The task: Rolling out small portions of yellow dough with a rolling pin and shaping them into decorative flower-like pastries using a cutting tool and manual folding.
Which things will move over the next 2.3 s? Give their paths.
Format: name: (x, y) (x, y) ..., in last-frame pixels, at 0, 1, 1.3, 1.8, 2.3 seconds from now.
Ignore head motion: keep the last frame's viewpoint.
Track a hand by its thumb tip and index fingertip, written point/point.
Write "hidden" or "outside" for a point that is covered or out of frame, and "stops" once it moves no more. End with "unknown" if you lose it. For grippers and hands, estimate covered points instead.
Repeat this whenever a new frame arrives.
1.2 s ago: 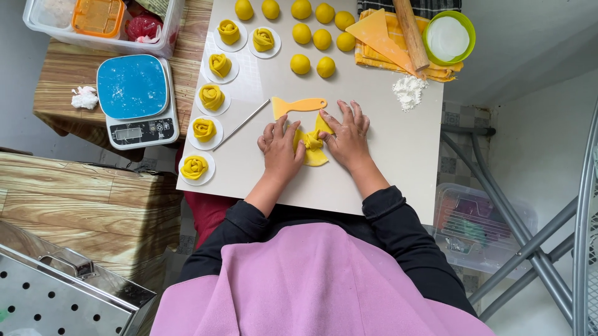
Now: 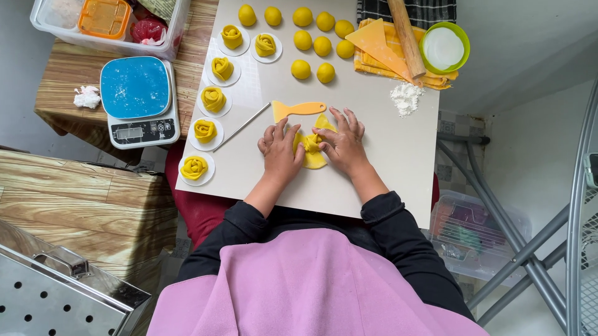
right hand: (318, 143)/(313, 131) (315, 141)/(318, 119) (315, 140)/(319, 116) stops

